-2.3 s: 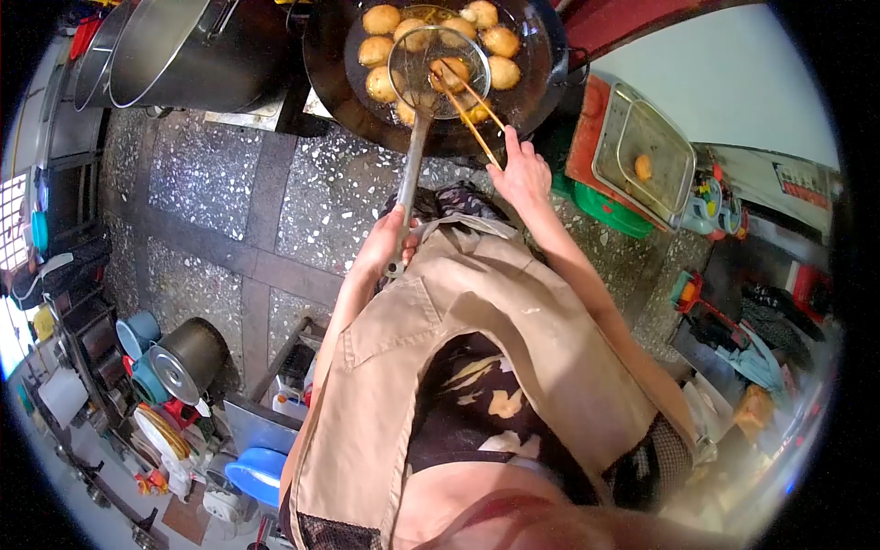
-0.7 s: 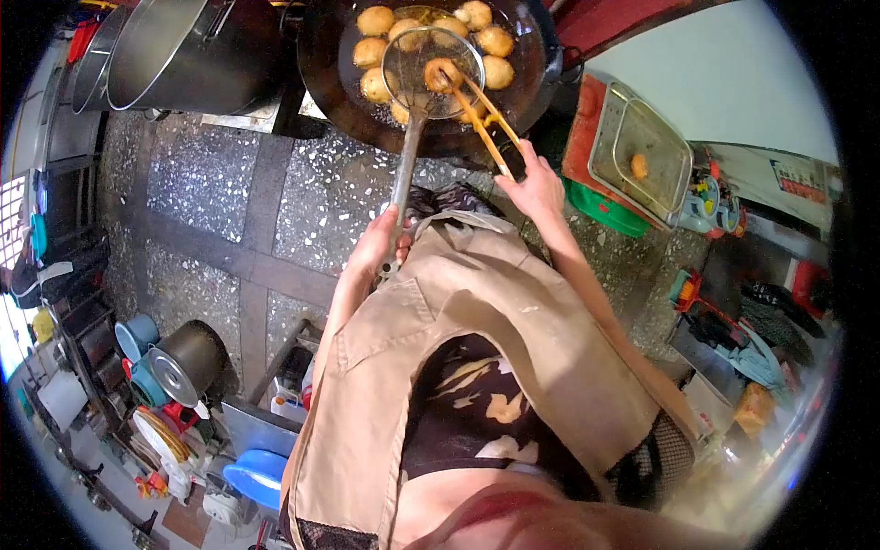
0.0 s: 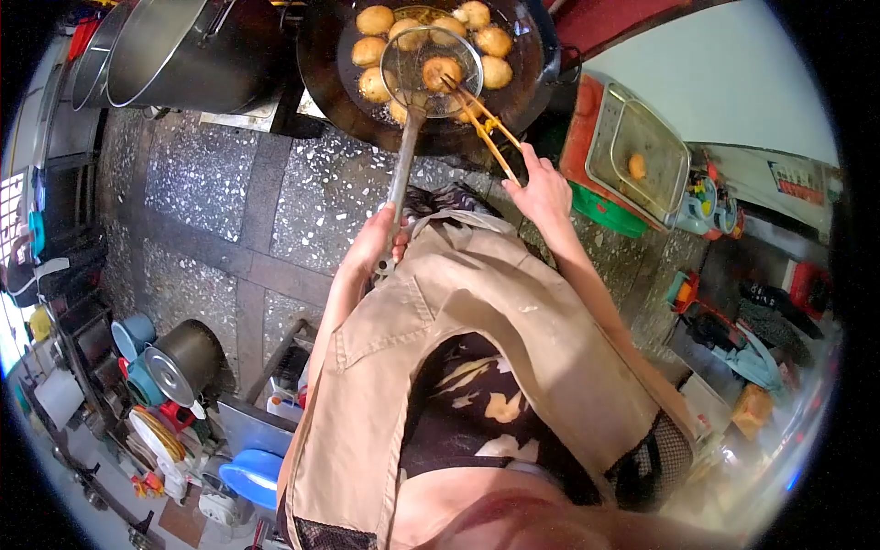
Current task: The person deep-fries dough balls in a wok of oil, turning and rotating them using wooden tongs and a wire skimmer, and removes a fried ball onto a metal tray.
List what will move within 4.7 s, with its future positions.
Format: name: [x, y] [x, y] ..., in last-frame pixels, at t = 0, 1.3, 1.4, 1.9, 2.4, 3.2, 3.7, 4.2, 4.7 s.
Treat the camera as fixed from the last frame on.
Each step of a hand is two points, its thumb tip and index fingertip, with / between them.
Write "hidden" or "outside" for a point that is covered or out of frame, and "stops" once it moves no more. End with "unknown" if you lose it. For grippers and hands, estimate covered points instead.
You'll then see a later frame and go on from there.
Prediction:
wooden tongs: [490, 128] [472, 121] [473, 120] [475, 113] [472, 113] [480, 107] [520, 129] [475, 114] [461, 110]
golden fried dough ball: [440, 74] [440, 74] [441, 74] [441, 74] [443, 73] [439, 73] [446, 76] [434, 77] [421, 78]
right hand: [513, 183]/[528, 145] [501, 173]/[513, 134] [502, 173]/[513, 135] [502, 168]/[517, 130] [494, 164]/[508, 131] [502, 158]/[519, 127] [525, 166]/[533, 143] [503, 165]/[521, 124] [481, 150]/[495, 117]

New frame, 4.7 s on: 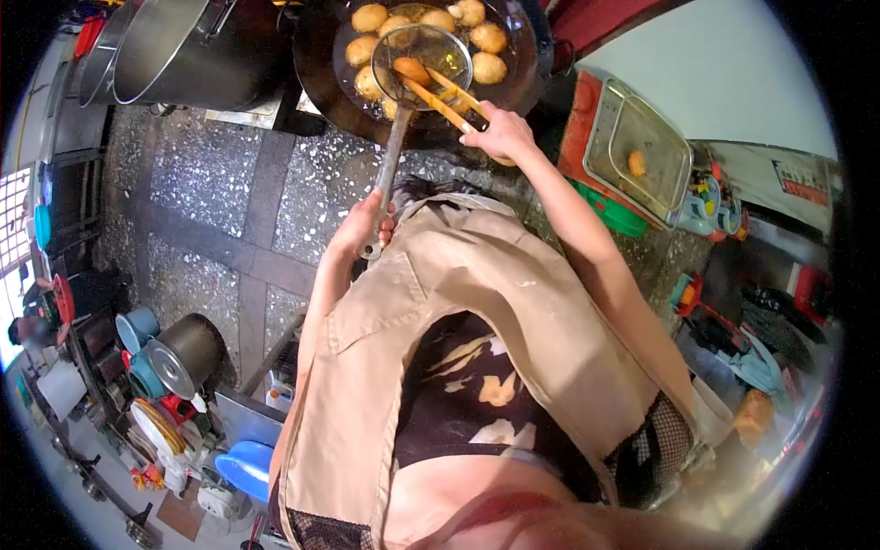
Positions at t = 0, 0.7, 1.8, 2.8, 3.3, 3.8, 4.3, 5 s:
wire skimmer with metal handle: [407, 99] [411, 98] [412, 99] [398, 116] [397, 121] [407, 103] [423, 92] [427, 90]
wooden tongs: [451, 102] [541, 96] [530, 89] [535, 86] [530, 86] [523, 84] [529, 87] [539, 87]
golden fried dough ball: [411, 71] [499, 89] [485, 79] stops
left hand: [376, 188]/[392, 210] [376, 190]/[390, 211] [376, 190]/[390, 213] [381, 195]/[393, 208] [383, 191]/[395, 216] [389, 187]/[400, 207] [387, 179]/[395, 203] [393, 174]/[399, 197]
right hand: [470, 141]/[486, 109] [592, 124]/[578, 91] [584, 119]/[570, 76] [575, 110]/[567, 70] [580, 114]/[565, 68] [561, 104]/[553, 66] [575, 116]/[562, 77] [588, 116]/[573, 72]

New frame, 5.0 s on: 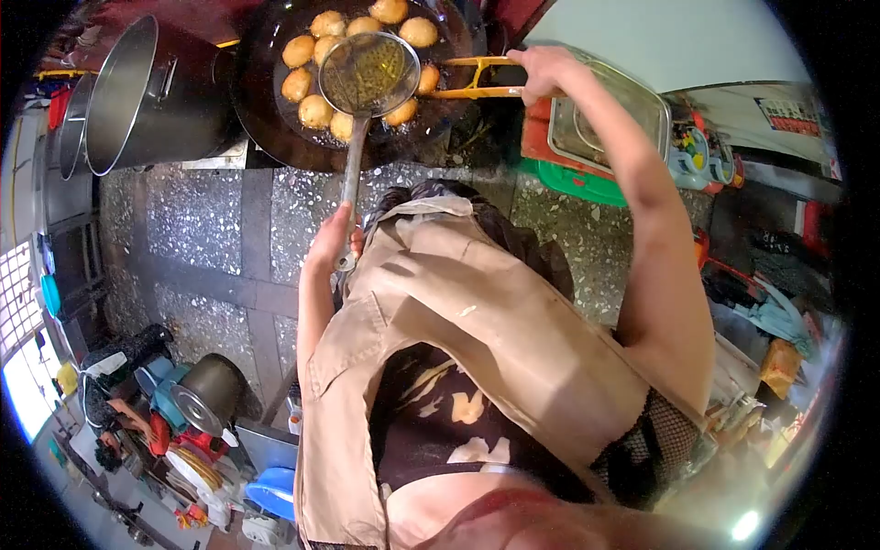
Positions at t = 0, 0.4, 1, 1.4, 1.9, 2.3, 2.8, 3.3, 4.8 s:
wooden tongs: [478, 78] [484, 81] [516, 81] [498, 75] [480, 77] [609, 136] [602, 161] [607, 160] [587, 149]
right hand: [535, 97]/[512, 53] [540, 104]/[520, 59] [526, 124]/[516, 123] [508, 107]/[497, 104] [488, 124]/[489, 102] [601, 153]/[586, 147] [596, 172]/[582, 171] [596, 169]/[582, 170] [569, 160]/[577, 171]

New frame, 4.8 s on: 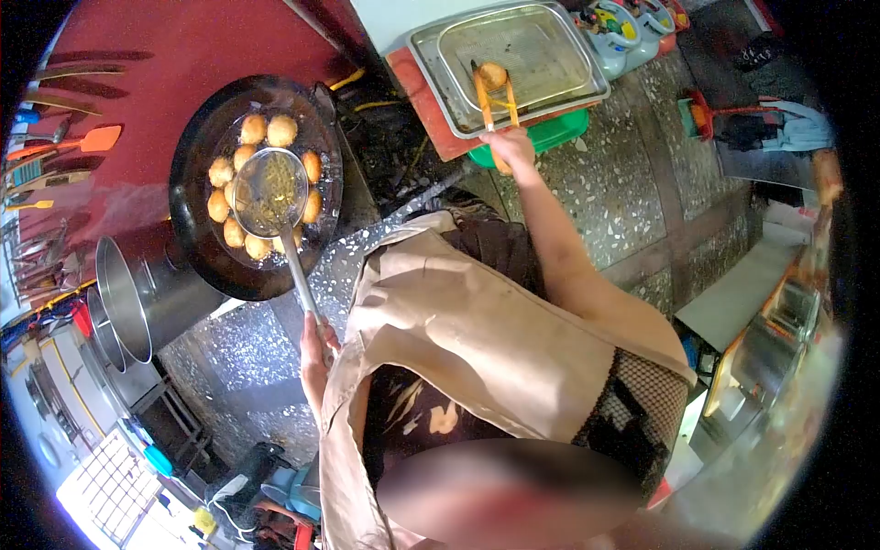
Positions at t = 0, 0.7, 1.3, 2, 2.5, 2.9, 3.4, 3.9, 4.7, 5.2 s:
wooden tongs: [498, 110] [477, 94] [444, 93] [335, 144] [276, 83] [274, 100] [271, 94] [288, 99] [295, 104] [297, 104]
golden fried dough ball: [492, 76] [463, 61] [415, 48] [296, 121] [284, 103] [287, 123] [287, 123] [288, 122] [292, 132] [295, 135]
left hand: [306, 312]/[324, 322] [308, 310]/[326, 320] [311, 310]/[331, 319] [312, 308]/[335, 320] [317, 307]/[339, 320] [319, 305]/[339, 320] [321, 304]/[342, 318] [326, 302]/[347, 318] [326, 295]/[348, 315] [328, 294]/[350, 314]
right hand: [486, 135]/[506, 137] [477, 127]/[500, 124] [458, 134]/[462, 130] [366, 164]/[370, 146] [295, 49]/[271, 53] [277, 68]/[262, 73] [304, 49]/[273, 48] [320, 58]/[297, 54] [329, 68]/[306, 59] [327, 63]/[306, 57]

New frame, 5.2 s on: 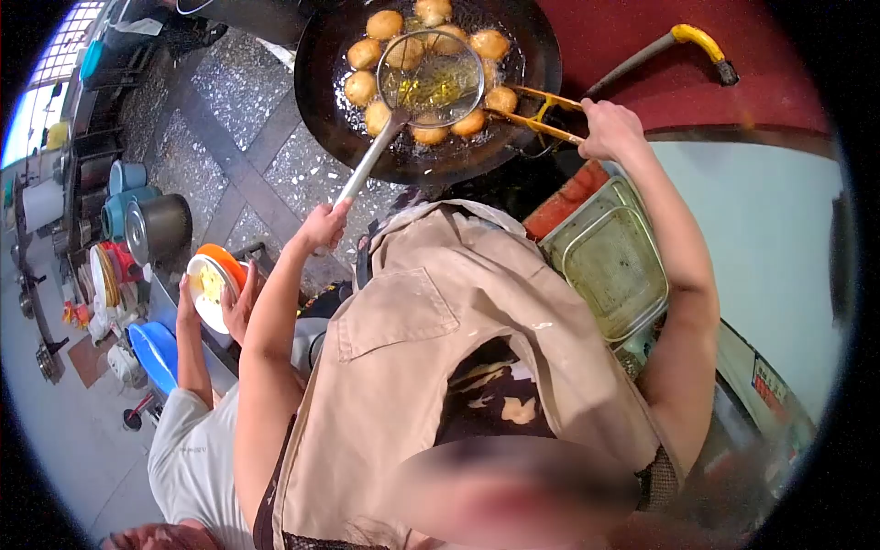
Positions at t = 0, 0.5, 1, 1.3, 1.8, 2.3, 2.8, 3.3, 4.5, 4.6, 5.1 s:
wire skimmer with metal handle: [403, 113] [407, 113] [408, 115] [408, 116] [403, 116] [402, 117] [399, 117] [400, 116] [391, 122] stops
left hand: [349, 199]/[339, 226] [353, 198]/[348, 226] [354, 197]/[348, 225] [352, 198]/[347, 226] [347, 196]/[340, 225] [346, 196]/[341, 225] [346, 198]/[340, 225] [348, 197]/[341, 223] [352, 203]/[347, 235] stops
right hand: [591, 146]/[594, 117] [593, 145]/[594, 114] [590, 146]/[591, 115] [591, 145]/[591, 112] [590, 147]/[591, 113] [587, 148]/[590, 116] [585, 152]/[589, 119] [584, 152]/[589, 121] [579, 163]/[587, 118] [579, 166]/[589, 118] [578, 171]/[591, 126]

